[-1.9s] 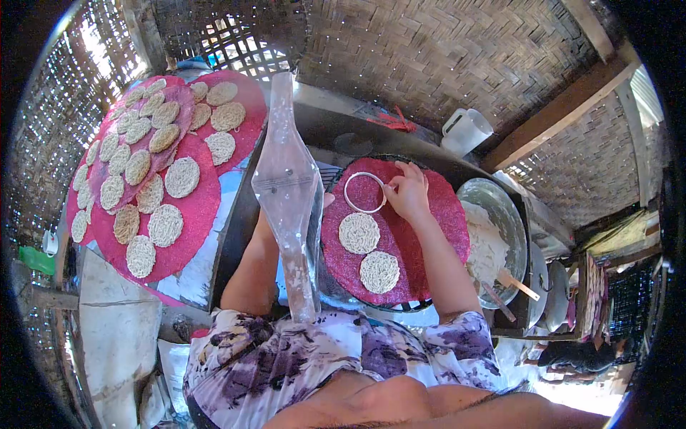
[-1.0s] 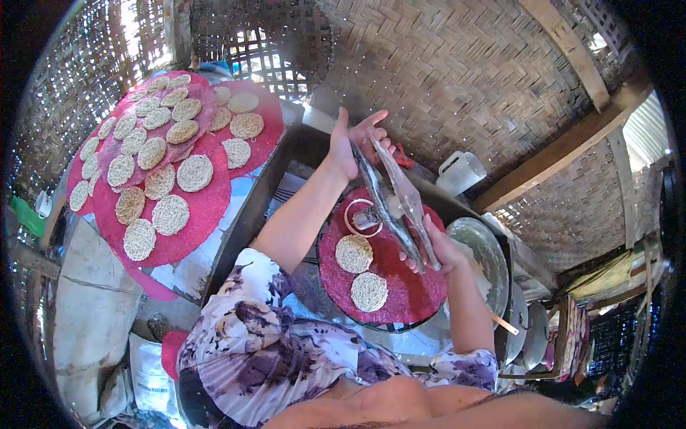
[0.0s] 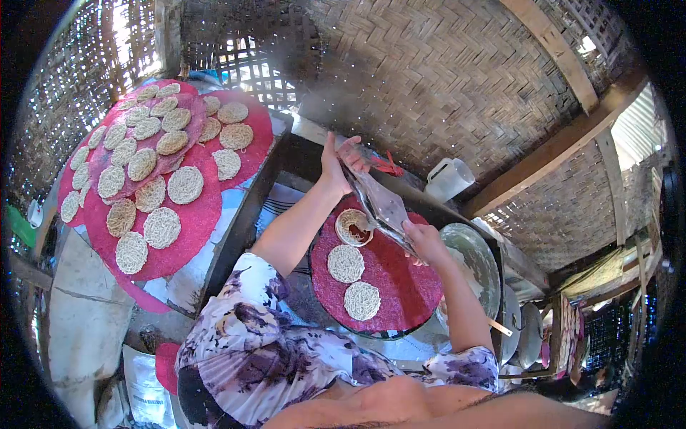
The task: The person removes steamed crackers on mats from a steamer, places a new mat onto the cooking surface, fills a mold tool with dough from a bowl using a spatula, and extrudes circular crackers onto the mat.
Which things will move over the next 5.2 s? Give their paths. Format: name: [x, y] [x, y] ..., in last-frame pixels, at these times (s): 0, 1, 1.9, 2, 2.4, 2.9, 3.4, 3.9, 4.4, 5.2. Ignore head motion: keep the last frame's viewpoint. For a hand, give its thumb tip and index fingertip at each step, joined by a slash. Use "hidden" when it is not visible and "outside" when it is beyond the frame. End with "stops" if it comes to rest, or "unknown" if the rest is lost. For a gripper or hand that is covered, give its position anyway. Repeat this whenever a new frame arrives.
metal dough press barrel with handles: [372, 211] [436, 258] [493, 331] [510, 334] [497, 333] [460, 319] [442, 319] [436, 323] [472, 318] [462, 299]
dough press plunger with wooden handles: [384, 204] [452, 256] [555, 340] [538, 343] [510, 331] [479, 323] [464, 318] [458, 328] [469, 337] [447, 327]
long dough-coated spatula: [469, 331] [469, 331] [469, 331] [469, 331] [464, 321] [485, 287] [458, 271] [455, 271] [520, 331] [553, 341]
left hand: [329, 133]/[359, 138] [425, 254]/[424, 247] [504, 335]/[508, 318] [523, 338]/[528, 319] [502, 334]/[505, 318] [466, 322]/[470, 311] [453, 317]/[450, 301] [448, 318]/[450, 309] [478, 325]/[477, 303] [465, 304]/[464, 287]
right hand: [405, 222]/[405, 242] [471, 245]/[480, 227] [572, 360]/[575, 362] [550, 353]/[551, 352] [460, 326]/[461, 323] [484, 286]/[483, 285] [460, 275]/[458, 274] [454, 276]/[455, 274] [524, 335]/[521, 323] [552, 339]/[555, 337]

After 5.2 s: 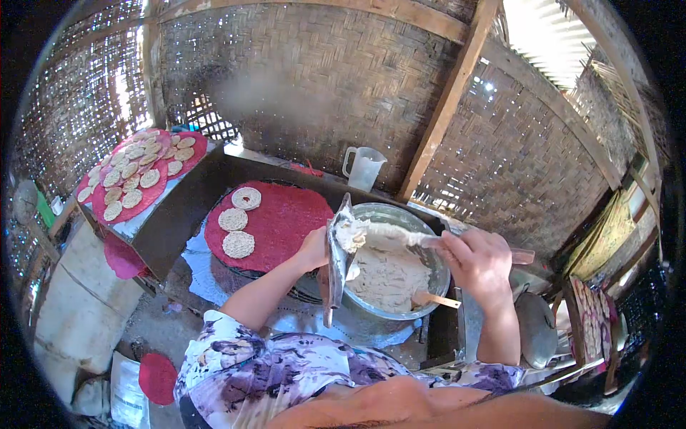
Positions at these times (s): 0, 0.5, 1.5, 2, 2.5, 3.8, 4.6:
metal dough press barrel with handles: [341, 245] [359, 251] [352, 248] [334, 241] [339, 220] [337, 226] [328, 267]
dough press plunger with wooden handles: [331, 279] [333, 282] [326, 281] [326, 281] [348, 260] [338, 272] [394, 265]
long dough-coated spatula: [431, 241] [420, 252] [411, 244] [411, 238] [402, 256] [390, 274] hidden
left hand: [343, 249]/[341, 233] [360, 256]/[359, 241] [351, 254]/[352, 239] [339, 238]/[344, 234] [351, 224]/[354, 214] [347, 218]/[352, 208] [339, 282]/[352, 254]
right hand: [448, 250]/[449, 244] [406, 261]/[401, 250] [407, 251]/[416, 247] [421, 248]/[420, 239] [406, 267]/[412, 266] [401, 284]/[406, 282] [410, 270]/[395, 243]

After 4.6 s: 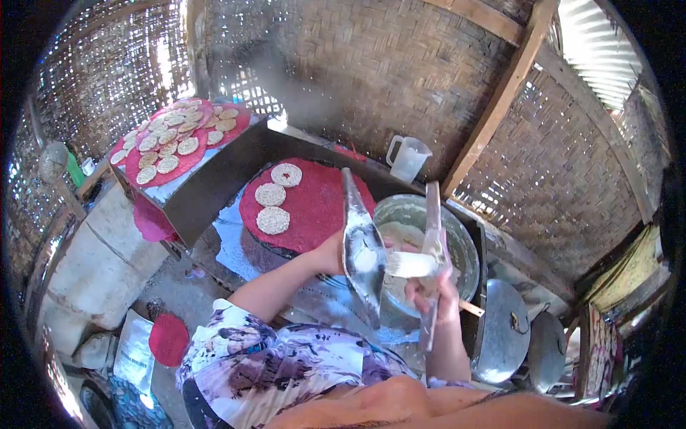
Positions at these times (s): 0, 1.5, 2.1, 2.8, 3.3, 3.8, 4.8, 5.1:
white ring mold: [286, 175] [286, 175] [286, 175] [286, 175] [286, 175] [286, 175] [294, 165] [309, 217]
metal dough press barrel with handles: [363, 255] [266, 209] [284, 151] [283, 155] [282, 138] [253, 153] hidden hidden
dough press plunger with wooden handles: [431, 264] [306, 186] [305, 135] [295, 145] [289, 130] [260, 145] hidden hidden
left hand: [372, 272]/[389, 246] [234, 149]/[284, 96] [263, 90]/[276, 94] [260, 112]/[267, 118] [254, 91]/[277, 89] [251, 139]/[260, 133] unknown
right hand: [447, 272]/[434, 241] [349, 240]/[303, 247] [320, 155]/[316, 176] [307, 160]/[307, 176] [296, 150]/[304, 154] [286, 138]/[292, 145] [311, 167]/[316, 170] [331, 217]/[337, 221]

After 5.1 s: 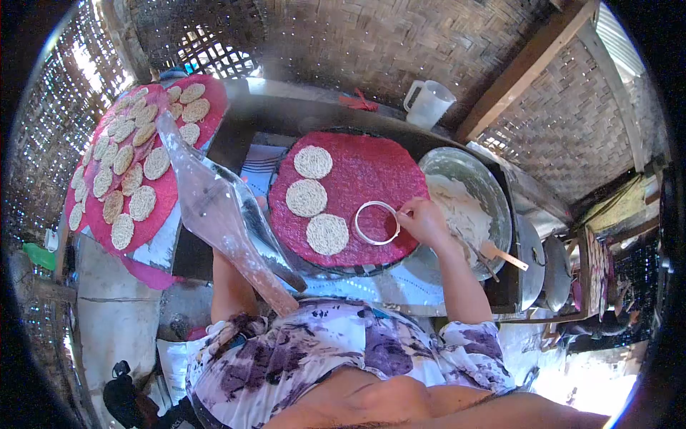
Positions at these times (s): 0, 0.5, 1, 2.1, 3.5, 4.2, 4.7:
metal dough press barrel with handles: hidden hidden [416, 220] [468, 230] [378, 225] stops
dough press plunger with wooden handles: hidden hidden [457, 216] [503, 239] [394, 204] [394, 208] [388, 212]
right hand: [399, 215]/[402, 215] [403, 223]/[406, 214] [483, 270]/[430, 255] [511, 283]/[464, 261] [423, 212]/[409, 241] [429, 225]/[426, 243] [421, 231]/[423, 244]

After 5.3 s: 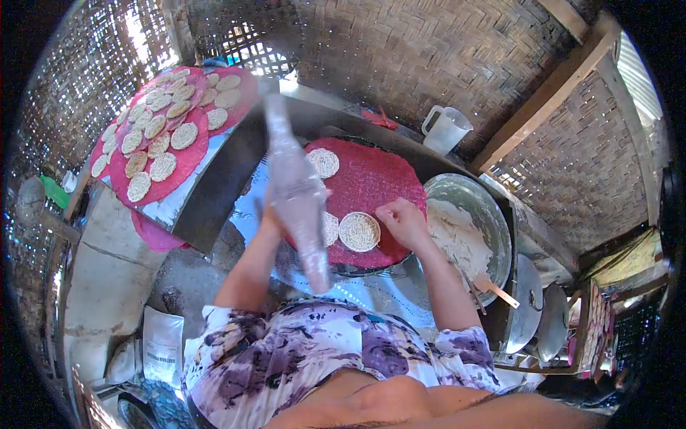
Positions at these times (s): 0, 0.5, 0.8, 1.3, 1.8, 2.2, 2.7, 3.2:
white ring mold: [359, 232] [360, 231] [361, 211] [347, 193] stops
metal dough press barrel with handles: [295, 202] [236, 209] [242, 205] [246, 200] [251, 199] [268, 207] [352, 178] [359, 183]
dough press plunger with wooden handles: [295, 191] [215, 206] [222, 201] [226, 200] [230, 196] [256, 204] [370, 175] [376, 176]
left hand: [314, 187]/[316, 179] [264, 193]/[253, 183] [266, 190]/[256, 181] [264, 191]/[253, 184] [269, 192]/[259, 191] [270, 204]/[265, 196] [347, 183]/[343, 176] [303, 99]/[337, 99]
right hand: [380, 213]/[381, 213] [375, 218]/[380, 218] [377, 196]/[383, 198] [362, 181]/[368, 181] [363, 185]/[368, 184] [364, 175]/[368, 174] [390, 191]/[356, 212] [403, 186]/[388, 215]

